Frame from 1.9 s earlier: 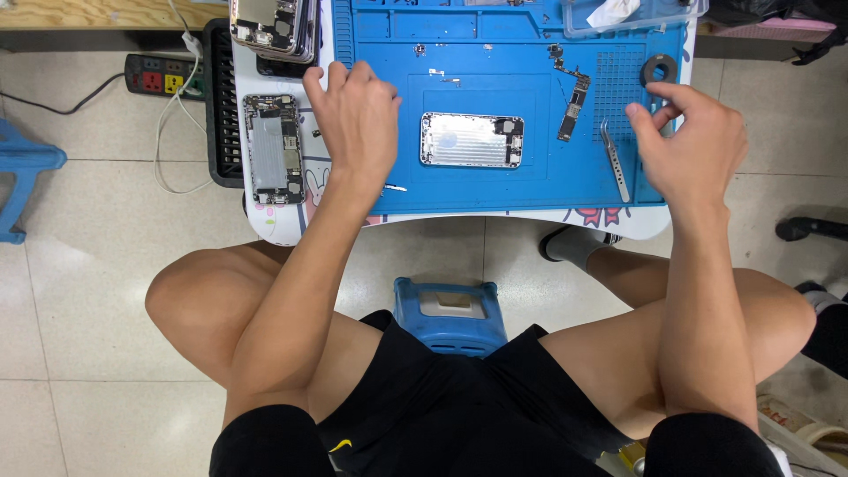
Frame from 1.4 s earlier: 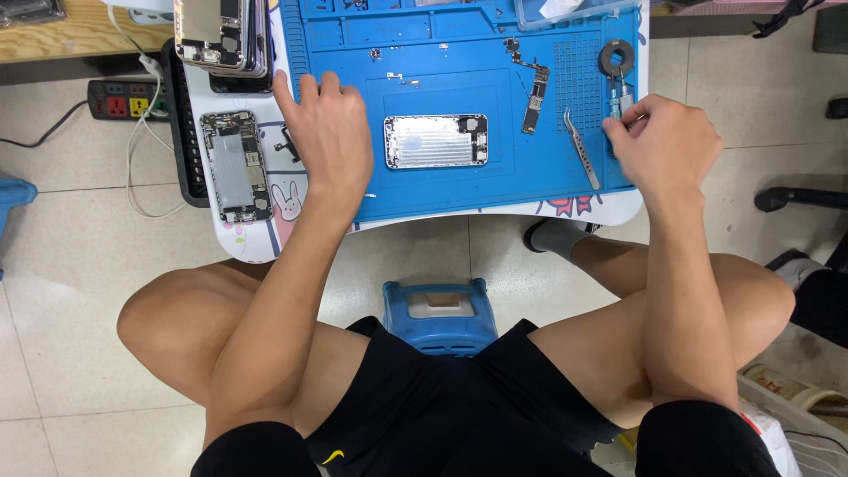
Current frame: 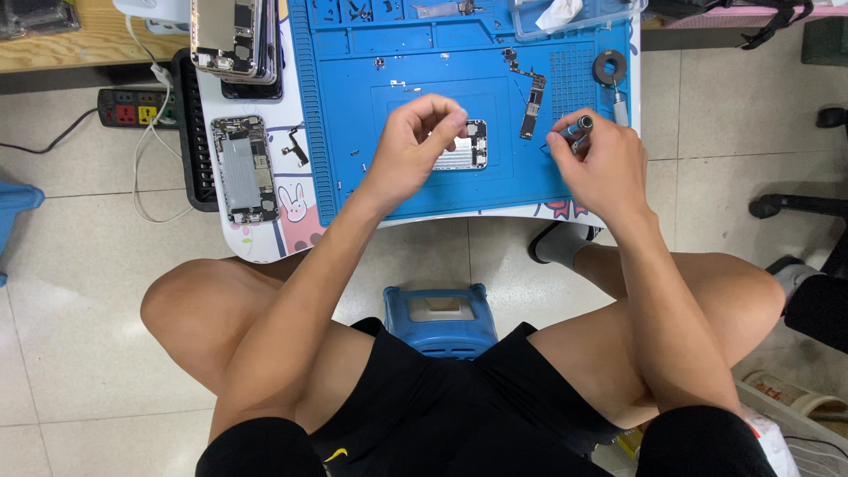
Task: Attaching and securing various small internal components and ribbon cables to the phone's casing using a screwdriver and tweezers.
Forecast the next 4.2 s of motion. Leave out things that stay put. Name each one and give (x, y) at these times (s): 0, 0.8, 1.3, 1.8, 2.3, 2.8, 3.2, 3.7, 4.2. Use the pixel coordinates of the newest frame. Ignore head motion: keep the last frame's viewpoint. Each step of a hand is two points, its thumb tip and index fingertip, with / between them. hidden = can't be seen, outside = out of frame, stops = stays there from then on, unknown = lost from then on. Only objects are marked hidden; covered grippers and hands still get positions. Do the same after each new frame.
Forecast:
blue precision screwdriver: (571, 131) (554, 136) (538, 138) (542, 135) (552, 124) (550, 123) (558, 112) (505, 128) (498, 127)
left hand: (462, 115)/(463, 128) (479, 132)/(498, 143) (475, 133)/(496, 141) (475, 135)/(498, 143) (475, 137)/(495, 135) (479, 141)/(494, 133) (465, 146)/(465, 132) (461, 172)/(462, 137) (462, 173)/(459, 136)
right hand: (555, 137)/(558, 136) (523, 130)/(532, 133) (509, 130)/(519, 132) (514, 129)/(523, 130) (526, 120)/(532, 123) (523, 119)/(530, 123) (535, 104)/(534, 109) (484, 127)/(490, 135) (477, 129)/(484, 133)

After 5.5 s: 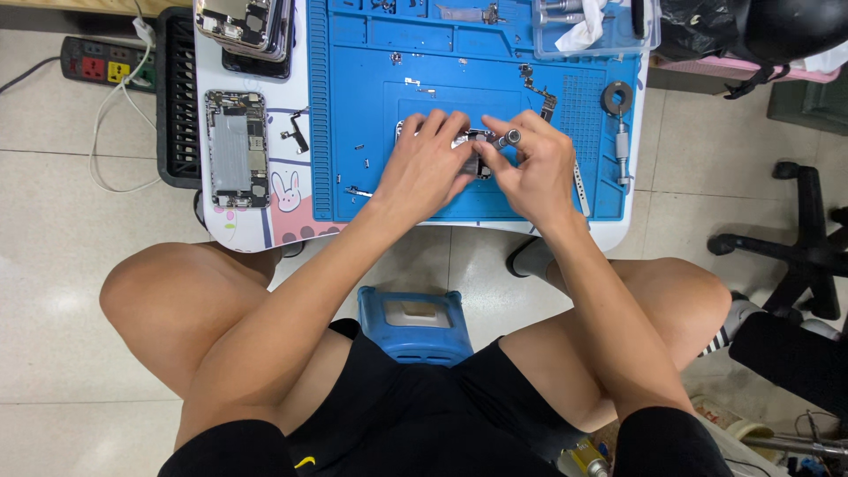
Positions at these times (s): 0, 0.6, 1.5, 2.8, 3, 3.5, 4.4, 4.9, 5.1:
left hand: (468, 181)/(471, 154) (470, 180)/(475, 150) (470, 181)/(476, 149) (474, 183)/(472, 150) (475, 183)/(477, 146) (475, 183)/(481, 142) (465, 154)/(472, 148) (469, 149)/(470, 149) (471, 148)/(473, 147)
right hand: (486, 141)/(487, 120) (501, 131)/(492, 125) (496, 135)/(500, 137) (498, 139)/(504, 150) (501, 134)/(509, 136) (501, 147)/(507, 149) (500, 148)/(501, 145) (495, 144)/(499, 149) (495, 140)/(504, 146)

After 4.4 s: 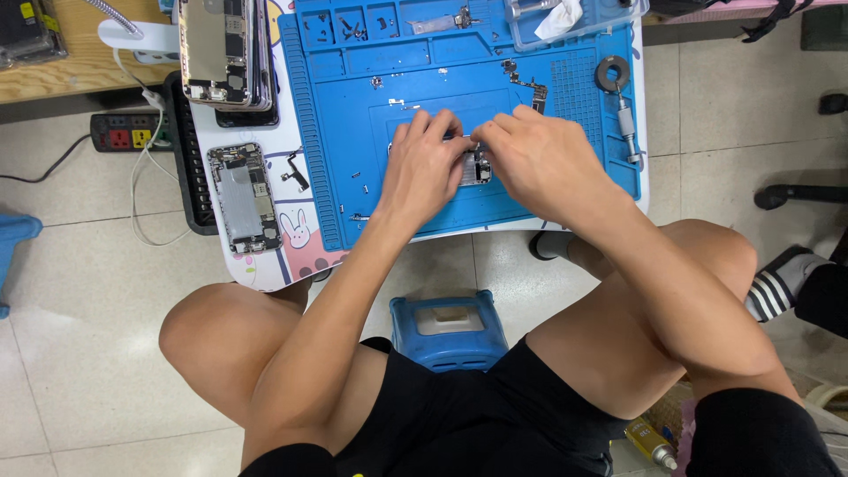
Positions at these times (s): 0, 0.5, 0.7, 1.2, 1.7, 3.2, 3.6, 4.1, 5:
blue precision screwdriver: hidden hidden hidden hidden (556, 146) (516, 155) stops
left hand: (459, 161)/(466, 154) (462, 155)/(463, 155) (465, 154)/(466, 153) (465, 155)/(467, 154) (468, 152)/(473, 144) stops
right hand: (489, 152)/(491, 148) (485, 148)/(490, 152) (484, 144)/(495, 148) (494, 143)/(501, 144) (540, 139)/(540, 140) (492, 144)/(494, 160) stops

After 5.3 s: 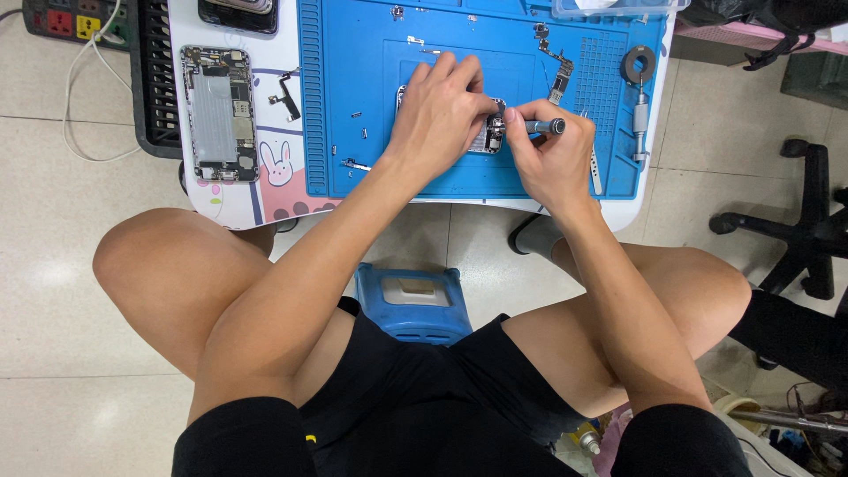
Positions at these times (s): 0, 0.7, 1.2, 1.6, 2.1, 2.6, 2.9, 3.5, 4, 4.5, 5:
left hand: (490, 110)/(492, 115) (491, 108)/(491, 116) (490, 108)/(491, 115) (491, 108)/(489, 116) (492, 109)/(489, 115) (492, 117)/(491, 116) (493, 118)/(493, 113) (488, 114)/(487, 121) (467, 126)/(484, 115) (462, 144)/(468, 136) (466, 151)/(473, 135)
right hand: (512, 110)/(510, 126) (513, 108)/(511, 127) (513, 108)/(510, 126) (512, 109)/(511, 126) (506, 111)/(511, 117) (491, 112)/(513, 92) (502, 109)/(521, 98) (515, 106)/(513, 106) (509, 99)/(514, 99) (504, 102)/(512, 98) (512, 113)/(510, 88)

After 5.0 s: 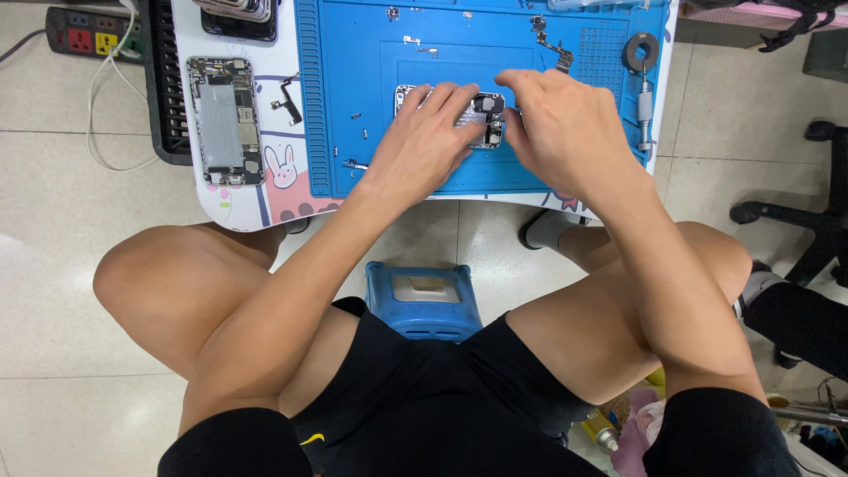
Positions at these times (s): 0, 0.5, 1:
left hand: (467, 149)/(474, 132) (471, 139)/(476, 128) (461, 129)/(470, 132)

